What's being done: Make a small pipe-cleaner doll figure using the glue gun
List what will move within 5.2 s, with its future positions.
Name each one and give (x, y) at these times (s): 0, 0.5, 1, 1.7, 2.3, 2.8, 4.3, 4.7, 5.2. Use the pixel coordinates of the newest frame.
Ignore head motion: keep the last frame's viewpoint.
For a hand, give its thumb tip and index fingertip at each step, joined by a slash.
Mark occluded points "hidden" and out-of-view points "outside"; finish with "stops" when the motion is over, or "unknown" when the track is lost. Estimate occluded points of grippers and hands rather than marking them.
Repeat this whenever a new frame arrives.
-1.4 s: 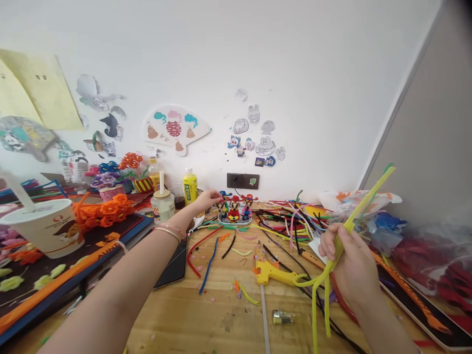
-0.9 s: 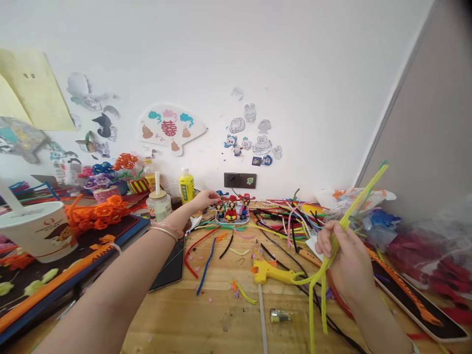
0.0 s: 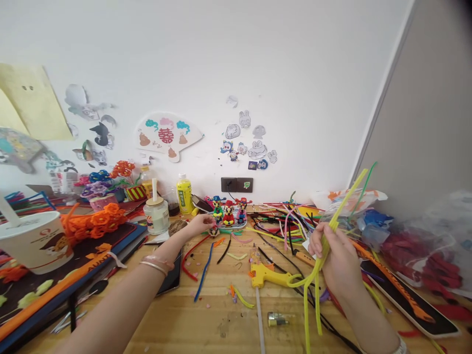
bundle of yellow pipe cleaners: (324, 247) (322, 250) (275, 251) (274, 254) (229, 264) (231, 271) (251, 269) (259, 261) (267, 254)
left hand: (217, 223)/(218, 220) (212, 216)/(212, 213) (285, 303)/(285, 285) (263, 286)/(266, 298) (234, 261)/(239, 271) (237, 268)/(238, 280) (237, 269)/(234, 278) (233, 263)/(234, 271) (235, 271)/(232, 284)
right hand: (325, 227)/(320, 231) (322, 227)/(316, 233) (304, 210)/(300, 215) (306, 209)/(309, 216) (277, 237)/(272, 240) (237, 260)/(239, 265) (281, 235)/(278, 241) (296, 231)/(290, 237) (316, 228)/(307, 233)

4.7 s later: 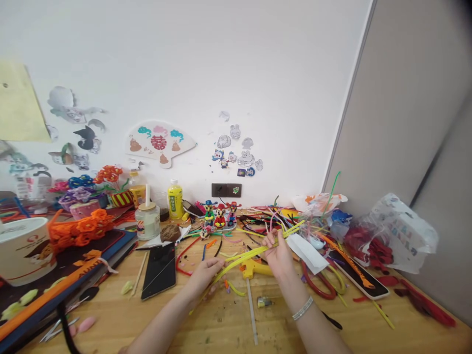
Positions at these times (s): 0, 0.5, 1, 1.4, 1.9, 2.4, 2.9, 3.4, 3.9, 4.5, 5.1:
bundle of yellow pipe cleaners: (249, 255) (256, 248) (261, 249) (266, 251) (265, 248) (265, 247) (258, 236) (255, 233) (258, 237) stops
left hand: (227, 258)/(227, 266) (229, 264)/(226, 277) (231, 271)/(233, 285) (230, 280)/(229, 294) (235, 287)/(227, 292) (239, 287)/(229, 298) (235, 270)/(234, 279) (238, 273)/(231, 281) stops
right hand: (279, 227)/(275, 233) (294, 225)/(288, 229) (301, 225)/(295, 228) (310, 227)/(304, 230) (307, 227)/(303, 231) (307, 227)/(301, 231) (286, 222)/(282, 223) (261, 235)/(262, 232) (266, 233)/(267, 230) (255, 239)/(255, 241) (242, 254)/(244, 254)

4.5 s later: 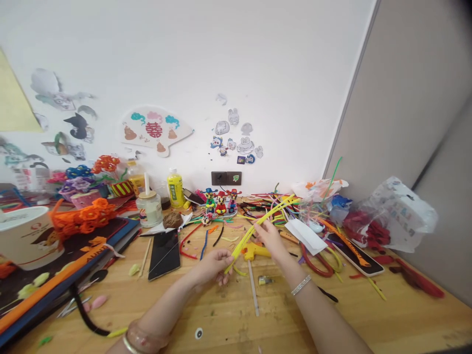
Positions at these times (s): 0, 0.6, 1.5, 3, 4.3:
bundle of yellow pipe cleaners: (255, 225) (255, 222) (259, 222) (266, 235) (236, 245)
left hand: (238, 258)/(232, 263) (238, 257)/(232, 262) (239, 257)/(241, 259) (235, 257)/(237, 261) (236, 252)/(236, 254)
right hand: (254, 224)/(255, 225) (242, 237)/(245, 238) (246, 229)/(249, 231) (289, 206)/(283, 216) (246, 247)/(245, 249)

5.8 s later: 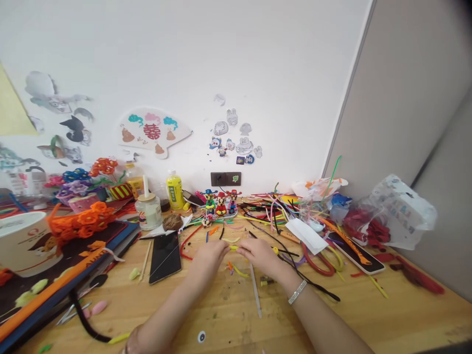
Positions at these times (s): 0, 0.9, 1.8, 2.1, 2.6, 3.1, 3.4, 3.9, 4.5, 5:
bundle of yellow pipe cleaners: (233, 248) (240, 244) (247, 235) (248, 237) (247, 236) (243, 243) (240, 250) (239, 254) (233, 259) (233, 260)
left hand: (230, 247)/(231, 250) (224, 248)/(225, 252) (231, 249)/(230, 258) (236, 252)/(233, 264) (238, 252)/(235, 264) (234, 251)/(232, 262) (236, 252)/(231, 265) (243, 257)/(239, 267) (232, 244)/(235, 269) (234, 247)/(235, 268)
right hand: (237, 250)/(238, 255) (252, 237)/(260, 247) (252, 230)/(244, 233) (260, 221)/(253, 231) (257, 223)/(254, 229) (254, 226)/(251, 234) (245, 238)/(247, 248) (242, 235)/(239, 244) (236, 252)/(233, 254) (236, 255)/(233, 256)

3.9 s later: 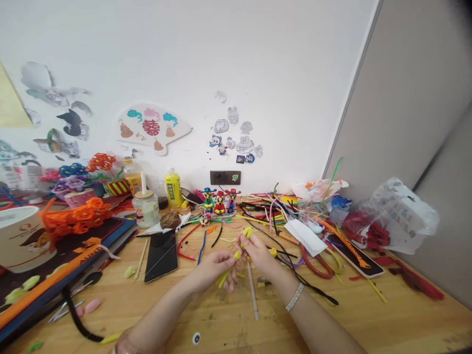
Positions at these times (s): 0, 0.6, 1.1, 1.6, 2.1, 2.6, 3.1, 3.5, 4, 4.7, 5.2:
bundle of yellow pipe cleaners: (237, 255) (231, 259) (231, 260) (232, 263) (233, 254) (234, 253) (237, 248) (233, 254) (233, 251) (233, 248) (234, 244)
left hand: (241, 258)/(237, 268) (231, 244)/(233, 269) (232, 247)/(233, 269) (237, 252)/(233, 270) (238, 253)/(230, 263) (236, 250)/(234, 263) (237, 250)/(232, 261) (234, 250)/(235, 262) (237, 252)/(236, 260) (237, 249)/(236, 260) (235, 247)/(232, 259)
right hand: (241, 235)/(238, 244) (235, 253)/(231, 255) (235, 255)/(231, 256) (234, 257)/(231, 258) (235, 244)/(234, 252) (236, 240)/(237, 248) (232, 242)/(233, 249) (236, 240)/(235, 249) (235, 243)/(233, 251) (236, 239)/(232, 246) (231, 246)/(232, 252)

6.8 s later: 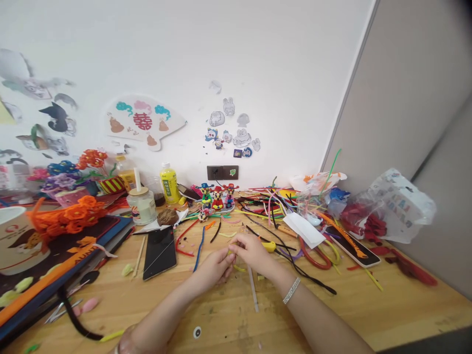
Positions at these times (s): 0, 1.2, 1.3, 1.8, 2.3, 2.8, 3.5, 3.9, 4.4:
bundle of yellow pipe cleaners: (231, 253) (232, 243) (230, 243) (233, 238) (235, 242) (236, 239) (242, 236) stops
small doll head with pink-red hat: (202, 214) (202, 214) (202, 214) (202, 213) (204, 209) (233, 220) (236, 216) stops
left hand: (238, 252)/(231, 265) (232, 250)/(233, 254) (230, 250)/(232, 255) (205, 216)/(205, 210) (212, 211)/(207, 208) (231, 219)/(230, 217) stops
right hand: (230, 247)/(230, 251) (237, 235)/(238, 242) (236, 235)/(237, 241) (234, 233)/(235, 238) (233, 231)/(234, 241) (229, 236)/(228, 237) (236, 232)/(233, 233) (236, 230)/(236, 236) (238, 229)/(236, 236)

